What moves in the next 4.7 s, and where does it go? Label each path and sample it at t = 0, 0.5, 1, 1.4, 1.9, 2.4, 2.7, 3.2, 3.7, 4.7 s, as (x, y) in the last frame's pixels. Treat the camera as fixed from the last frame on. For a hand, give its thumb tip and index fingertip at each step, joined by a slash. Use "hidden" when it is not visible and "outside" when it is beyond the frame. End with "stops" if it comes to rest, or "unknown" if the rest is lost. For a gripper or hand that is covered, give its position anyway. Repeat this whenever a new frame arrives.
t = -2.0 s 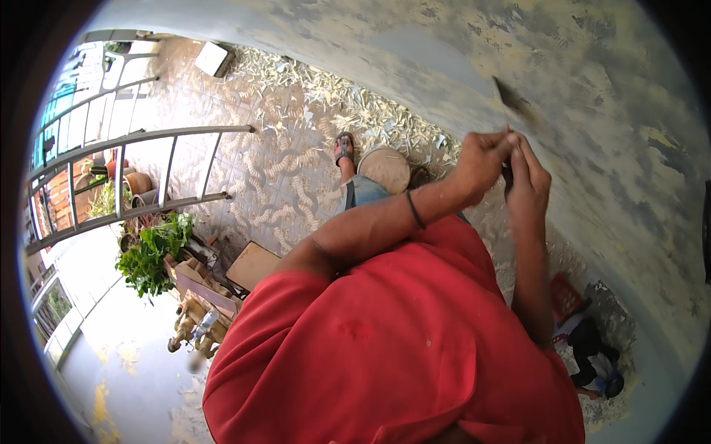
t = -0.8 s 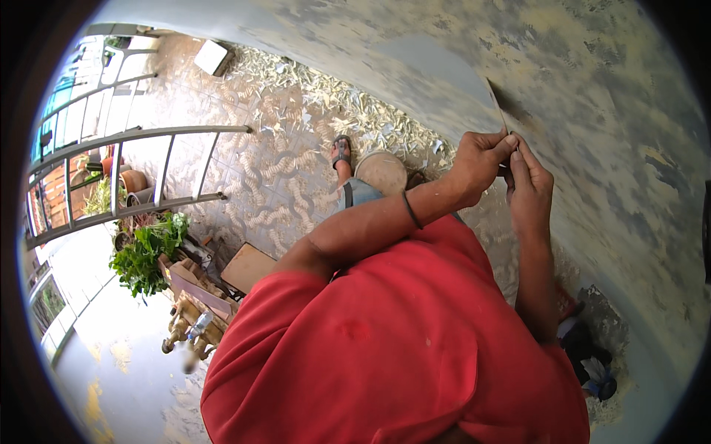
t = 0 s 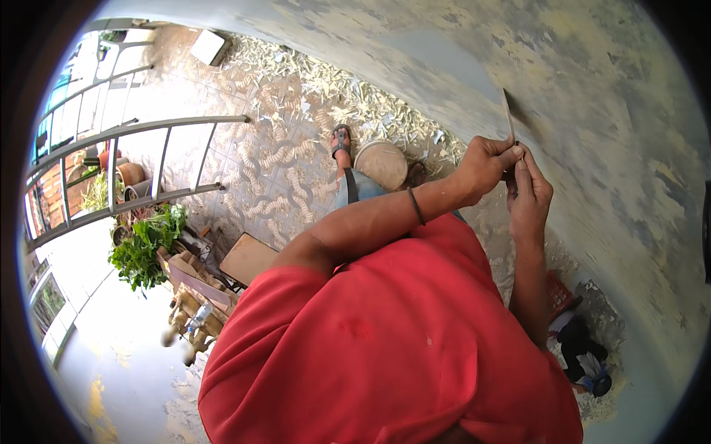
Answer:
metal paint scraper with black and red handle: (514, 138) (506, 144) (512, 136) (506, 154) (503, 118) (518, 124) (483, 107) (460, 65) (435, 51) (403, 103)
left hand: (521, 150)/(528, 158) (511, 152)/(518, 160) (513, 142)/(518, 152) (510, 164)/(515, 164) (506, 134)/(506, 112) (522, 132)/(531, 131) (486, 119)/(497, 118) (458, 67)/(478, 64) (431, 49)/(438, 55) (395, 103)/(404, 119)
right hand: (521, 164)/(518, 145) (513, 168)/(506, 153) (517, 156)/(509, 141) (511, 176)/(507, 157) (510, 147)/(508, 123) (521, 136)/(516, 119) (493, 127)/(491, 111) (446, 96)/(468, 69) (416, 62)/(435, 56) (377, 115)/(378, 119)

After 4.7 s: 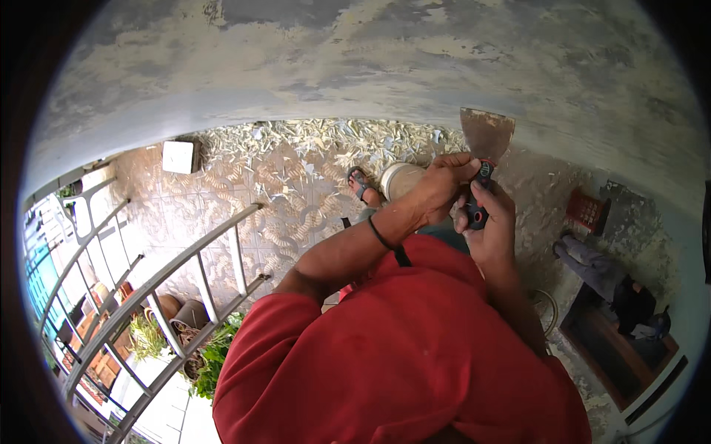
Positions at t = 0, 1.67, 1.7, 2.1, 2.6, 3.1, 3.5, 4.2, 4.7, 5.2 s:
metal paint scraper with black and red handle: (484, 161) (425, 111) (428, 108) (435, 109) (443, 107) (434, 115) (431, 112) (451, 115) (432, 119) (437, 105)
left hand: (475, 161)/(486, 172) (421, 123)/(431, 110) (423, 122)/(432, 109) (432, 110)/(433, 107) (436, 107)/(443, 114) (429, 115)/(430, 116) (426, 117)/(427, 106) (451, 113)/(455, 107) (414, 214)/(438, 185) (441, 163)/(437, 162)
right hand: (478, 182)/(473, 182) (422, 128)/(421, 110) (422, 128)/(420, 110) (432, 124)/(429, 107) (441, 122)/(434, 102) (434, 129)/(428, 109) (438, 127)/(431, 108) (456, 129)/(448, 111) (378, 145)/(392, 130) (386, 128)/(394, 123)

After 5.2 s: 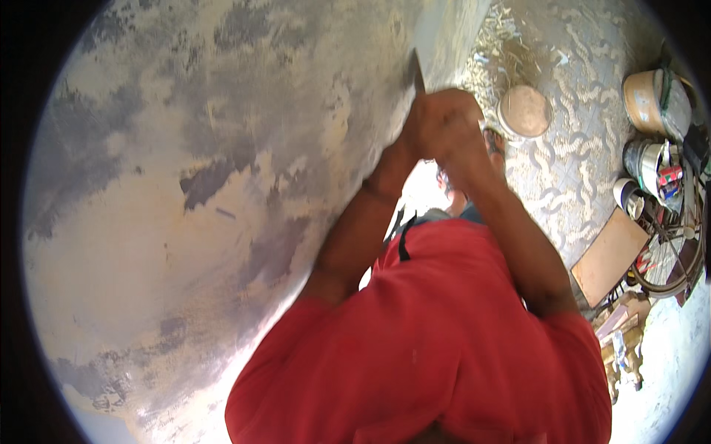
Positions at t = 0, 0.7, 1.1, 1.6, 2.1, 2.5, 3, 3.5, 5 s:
metal paint scraper with black and red handle: (422, 97) (440, 140) (416, 122) (413, 127) (417, 147) (414, 147) (416, 131) (418, 123) (422, 118)
left hand: (477, 127)/(479, 123) (438, 154)/(423, 132) (414, 139)/(418, 125) (430, 140)/(422, 125) (425, 161)/(423, 149) (419, 151)/(421, 149) (418, 144)/(419, 138) (418, 134)/(422, 133) (429, 137)/(425, 119)
right hand: (436, 147)/(433, 136) (447, 159)/(439, 144) (428, 144)/(418, 130) (427, 146)/(417, 127) (426, 168)/(419, 151) (419, 165)/(419, 146) (419, 159)/(420, 136) (418, 150)/(419, 127) (435, 131)/(418, 123)

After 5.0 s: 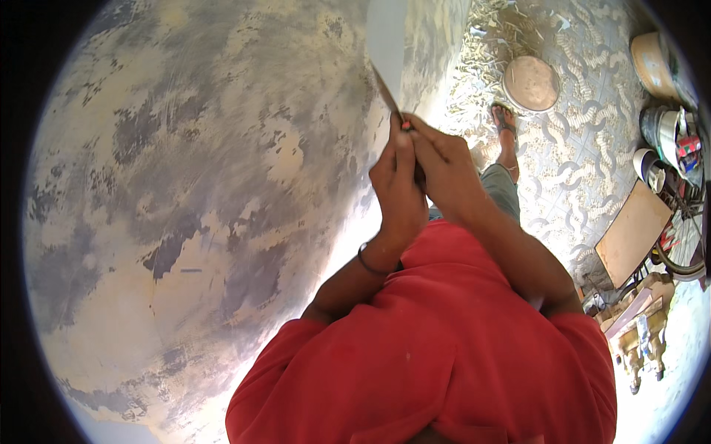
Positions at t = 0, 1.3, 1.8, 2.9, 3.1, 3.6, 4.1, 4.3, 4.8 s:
metal paint scraper with black and red handle: (399, 114) (573, 98) (580, 136) (614, 135) (634, 136) (647, 141) (636, 115) (642, 103) (619, 38)
left hand: (408, 135)/(405, 114) (457, 85)/(416, 49) (466, 205)/(462, 207) (492, 199)/(495, 203) (501, 198)/(501, 203) (512, 164)/(503, 172) (492, 149)/(486, 154) (509, 136)/(501, 143) (469, 63)/(468, 60)
right hand: (413, 128)/(397, 121) (569, 109)/(568, 110) (580, 146)/(585, 153) (615, 147)/(612, 142) (634, 147)/(630, 141) (648, 151)/(645, 147) (635, 123)/(633, 119) (638, 111)/(637, 107) (622, 43)/(618, 44)

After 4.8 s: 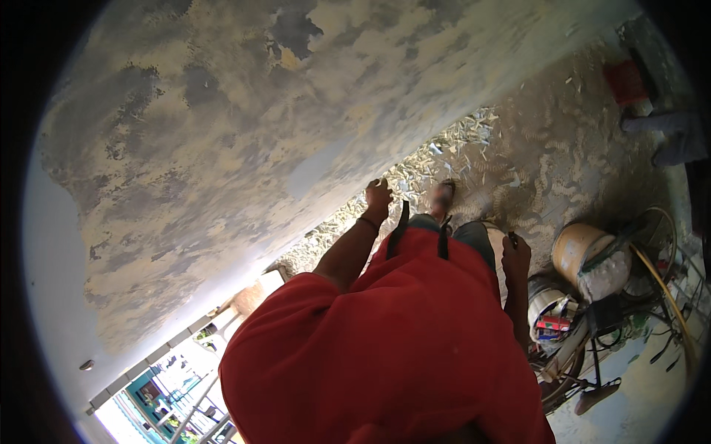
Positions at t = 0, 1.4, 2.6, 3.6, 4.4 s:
metal paint scraper with black and red handle: (510, 234) (351, 159) (348, 149) (357, 151) (363, 130)
left hand: (386, 181)/(389, 177) (358, 180)/(339, 156) (349, 176)/(353, 145) (349, 167)/(367, 140) (366, 138)/(376, 123)
right hand: (506, 240)/(507, 237) (367, 163)/(353, 152) (367, 149)/(357, 141) (372, 149)/(366, 143) (377, 134)/(372, 127)

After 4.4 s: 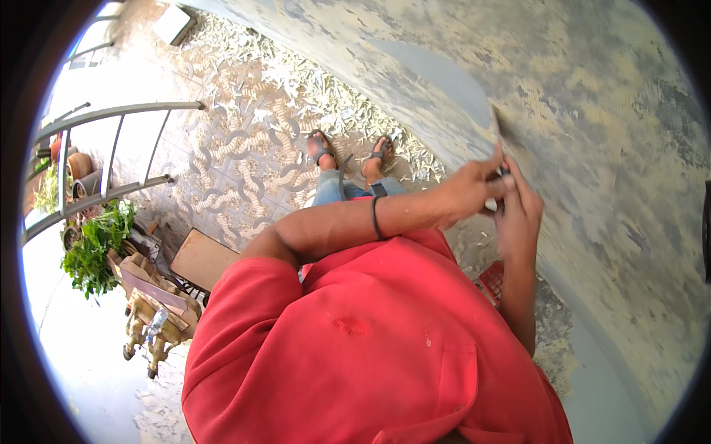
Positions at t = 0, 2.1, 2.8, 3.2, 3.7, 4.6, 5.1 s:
metal paint scraper with black and red handle: (502, 153) (485, 145) (487, 149) (474, 135) (502, 166) (500, 161) (495, 156)
left hand: (512, 179)/(501, 157) (502, 171)/(489, 150) (504, 170)/(503, 162) (493, 163)/(483, 148) (508, 197)/(509, 178) (504, 193)/(499, 168) (506, 188)/(502, 165)
right hand: (506, 177)/(501, 158) (494, 167)/(488, 146) (490, 177)/(490, 155) (483, 157)/(481, 137) (501, 184)/(499, 162) (494, 184)/(494, 162) (499, 175)/(493, 156)

